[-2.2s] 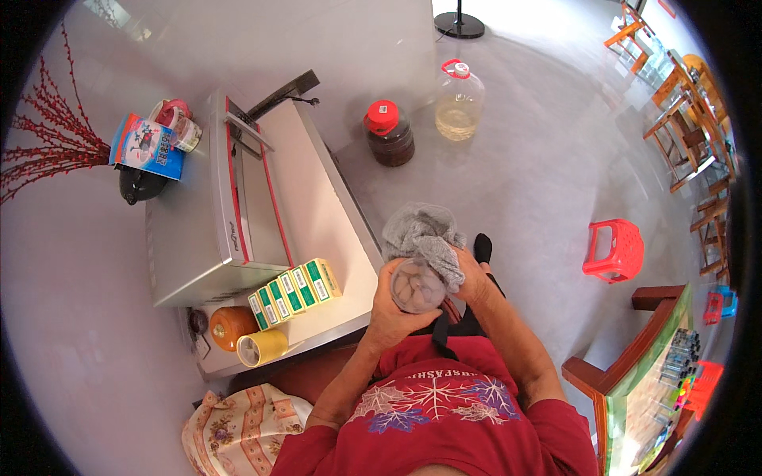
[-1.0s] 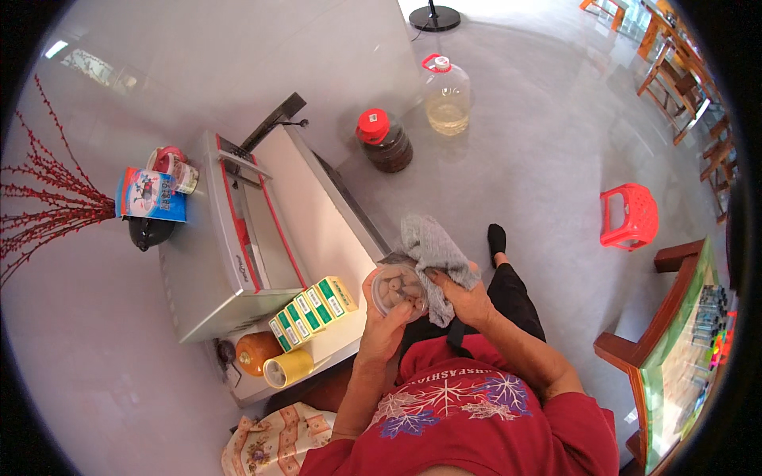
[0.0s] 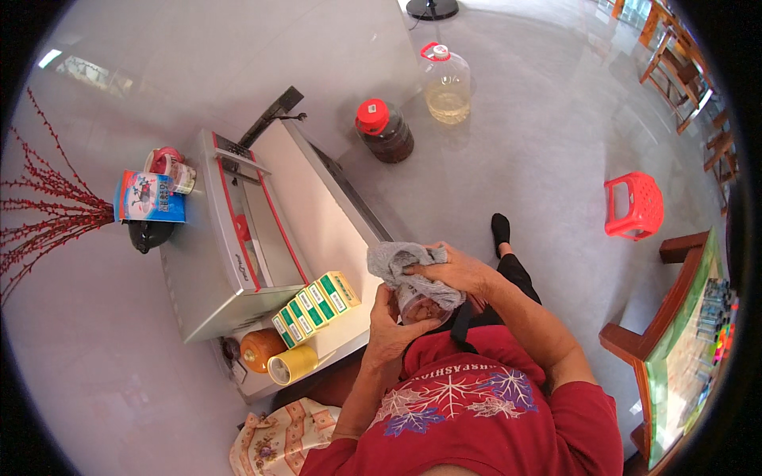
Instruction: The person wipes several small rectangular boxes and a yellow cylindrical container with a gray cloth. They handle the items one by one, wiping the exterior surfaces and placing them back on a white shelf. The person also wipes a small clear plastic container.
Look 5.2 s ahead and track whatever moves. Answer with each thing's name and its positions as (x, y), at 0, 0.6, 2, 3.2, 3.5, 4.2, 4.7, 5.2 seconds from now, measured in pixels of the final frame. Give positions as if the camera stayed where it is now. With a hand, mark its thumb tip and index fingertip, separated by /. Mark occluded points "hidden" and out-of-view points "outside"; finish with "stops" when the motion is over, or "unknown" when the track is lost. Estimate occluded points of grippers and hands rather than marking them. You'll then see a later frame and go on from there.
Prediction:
gray cloth: (405, 267) (438, 271) (387, 311) (429, 259) (421, 231) (438, 263) (450, 246) (426, 232)
small clear plastic container: (423, 308) (396, 272) hidden (399, 282) (426, 293) (448, 321) (415, 272) (410, 274)
left hand: (436, 320)/(408, 279) (404, 289)/(396, 253) (427, 324)/(409, 271) (426, 306)/(379, 259) (451, 319)/(410, 266) (448, 338)/(449, 294) (430, 300)/(400, 248) (421, 292)/(393, 247)
right hand: (410, 275)/(400, 267) (428, 272)/(421, 259) (418, 330)/(408, 310) (421, 266)/(404, 262) (422, 247)/(413, 246) (442, 275)/(419, 282) (441, 262)/(426, 248) (419, 247)/(415, 229)

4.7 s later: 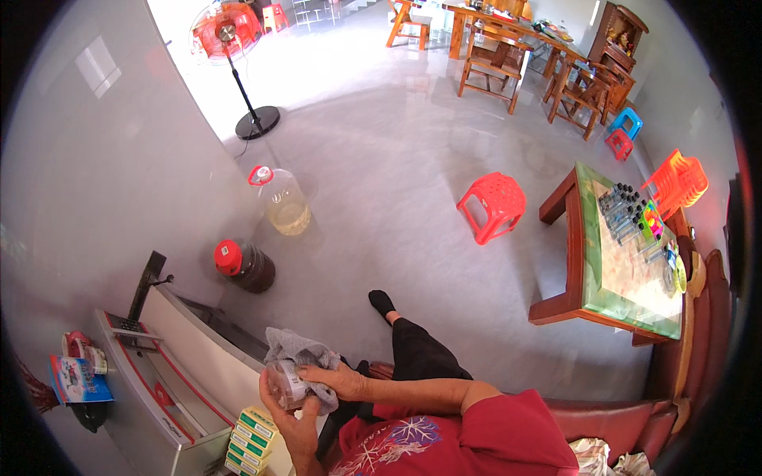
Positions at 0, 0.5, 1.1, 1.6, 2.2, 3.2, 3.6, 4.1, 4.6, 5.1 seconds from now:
gray cloth: (304, 353) (280, 352) (278, 368) (321, 394) (311, 359) (326, 415) (326, 414) (332, 413) (328, 417) (331, 404)
small clear plastic container: (287, 384) (287, 387) (305, 408) (272, 387) (322, 397) (281, 413) (242, 463) (237, 464) stops
left hand: (311, 400)/(267, 372) (303, 397)/(264, 372) (332, 407)/(278, 380) (306, 390)/(245, 376) (349, 404)/(296, 380) (304, 413)/(261, 418) (251, 453)/(231, 469) (245, 457)/(228, 473) (229, 461)/outside (131, 397)/(117, 402)
right hand: (301, 369)/(289, 363) (279, 365)/(272, 353) (300, 392)/(277, 373) (307, 379)/(293, 384) (314, 362)/(309, 362) (313, 408)/(311, 412) (321, 409)/(320, 413) (328, 411)/(324, 392) (324, 415)/(322, 416) (326, 404)/(328, 407)

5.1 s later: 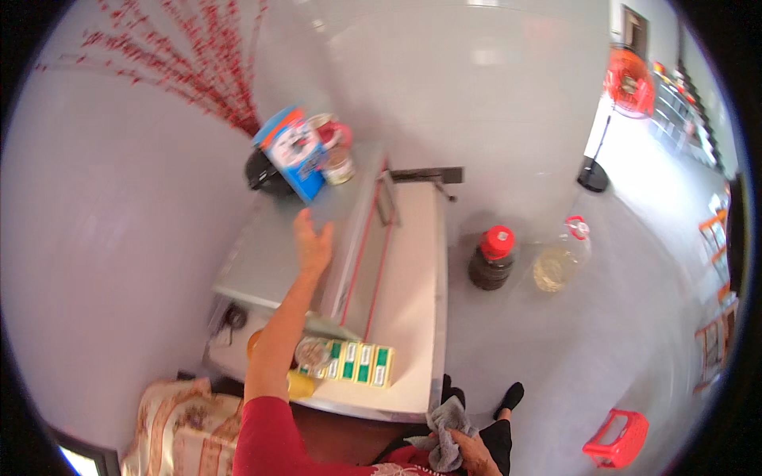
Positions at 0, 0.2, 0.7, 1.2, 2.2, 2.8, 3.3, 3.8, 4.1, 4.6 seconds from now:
gray cloth: (446, 431) (449, 421) (451, 411) (461, 412) (456, 373) (432, 399) (443, 395) (451, 384) (473, 382) (453, 393)
small clear plastic container: (338, 167) (338, 167) (327, 167) (323, 174) hidden hidden hidden (463, 424) (463, 413) (465, 435)
left hand: (325, 228)/(303, 211) (323, 202)/(298, 192) (336, 174)/(300, 180) (330, 182)/(297, 186) (473, 428)/(472, 390) (452, 441)/(451, 407) (469, 438)/(466, 400) (472, 433)/(465, 398) (473, 430)/(466, 392) (468, 439)/(473, 405)
right hand: (447, 429)/(438, 428) (453, 424)/(443, 428) (454, 420)/(442, 423) (459, 420)/(447, 421) (462, 395)/(474, 379) (442, 416)/(447, 403) (449, 418)/(456, 396) (456, 395)/(463, 381) (471, 394)/(475, 381) (454, 402)/(458, 386)

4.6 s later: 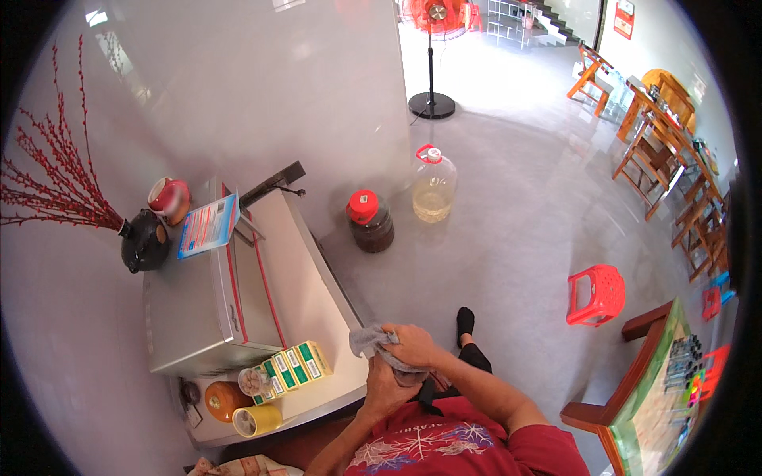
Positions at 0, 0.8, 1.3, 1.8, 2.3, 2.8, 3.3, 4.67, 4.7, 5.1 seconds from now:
gray cloth: (376, 345) (412, 333) (418, 330) (388, 345) (397, 346) (408, 339) (393, 306) (397, 331) (400, 331) (391, 325)
small clear plastic container: (408, 374) (387, 340) (396, 344) (398, 374) (403, 374) (382, 340) (386, 343) (365, 327) (366, 327) (369, 359)
left hand: (420, 376)/(399, 346) (405, 358)/(375, 324) (399, 348)/(390, 324) (412, 376)/(375, 338) (410, 379)/(383, 346) (387, 340)/(382, 327) (370, 331)/(383, 321) (352, 332)/(374, 320) (354, 332)/(375, 320) (369, 351)/(365, 330)
right hand: (381, 352)/(378, 337) (410, 335)/(394, 330) (416, 320)/(407, 318) (398, 364)/(390, 344) (396, 342)/(392, 342) (404, 344)/(405, 326) (397, 300)/(388, 313) (378, 352)/(384, 330) (379, 352)/(383, 331) (393, 345)/(380, 334)

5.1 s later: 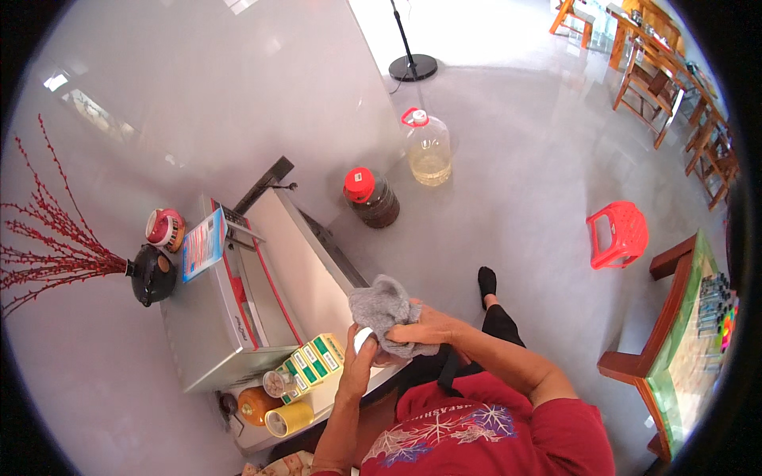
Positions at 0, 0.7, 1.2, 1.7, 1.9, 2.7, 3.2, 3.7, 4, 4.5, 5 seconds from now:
gray cloth: (386, 312) (392, 320) (394, 311) (384, 330) (388, 347) (412, 327) (427, 333) (407, 323) (434, 346) (417, 370) (395, 355)
small clear plastic container: (374, 347) (368, 326) (365, 321) (350, 322) (361, 319) (389, 346) (394, 348) (415, 364) (404, 361) (372, 358) (360, 365)
left hand: (370, 339)/(367, 318) (349, 332)/(365, 313) (350, 331)/(373, 307) (332, 332)/(350, 310) (341, 326)/(356, 310) (414, 361)/(376, 326) (421, 362)/(383, 333) (433, 375)/(396, 341) (427, 372)/(387, 339) (396, 364)/(353, 348) (387, 367)/(343, 356)
right hand: (389, 333)/(377, 322) (387, 311)/(375, 314) (386, 312)/(383, 306) (379, 323)/(368, 326) (380, 350)/(374, 345) (406, 310)/(396, 315) (425, 342)/(423, 326) (411, 323)/(403, 329) (446, 305)/(401, 329) (409, 353)/(397, 367) (401, 367)/(394, 354)

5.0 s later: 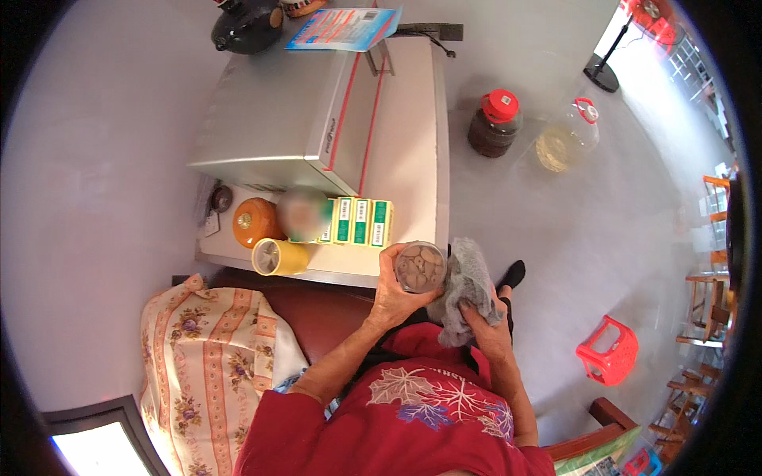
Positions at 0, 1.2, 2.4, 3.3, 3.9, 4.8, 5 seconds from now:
gray cloth: (467, 289) (481, 270) (495, 275) (446, 287) (475, 288) (486, 258) (478, 241)
small clear plastic container: (419, 268) (455, 295) (463, 284) (449, 311) (447, 266) (463, 292) (460, 287)
left hand: (442, 291)/(409, 246) (473, 327)/(465, 264) (471, 318)/(460, 259) (466, 329)/(456, 273) (452, 283)/(433, 243) (464, 286)/(458, 259) (455, 275)/(456, 258)
right hand: (463, 306)/(465, 287) (480, 287)/(483, 264) (500, 277)/(500, 257) (453, 301)/(453, 282) (474, 289)/(480, 267) (489, 244)/(490, 231) (478, 252)/(478, 231)

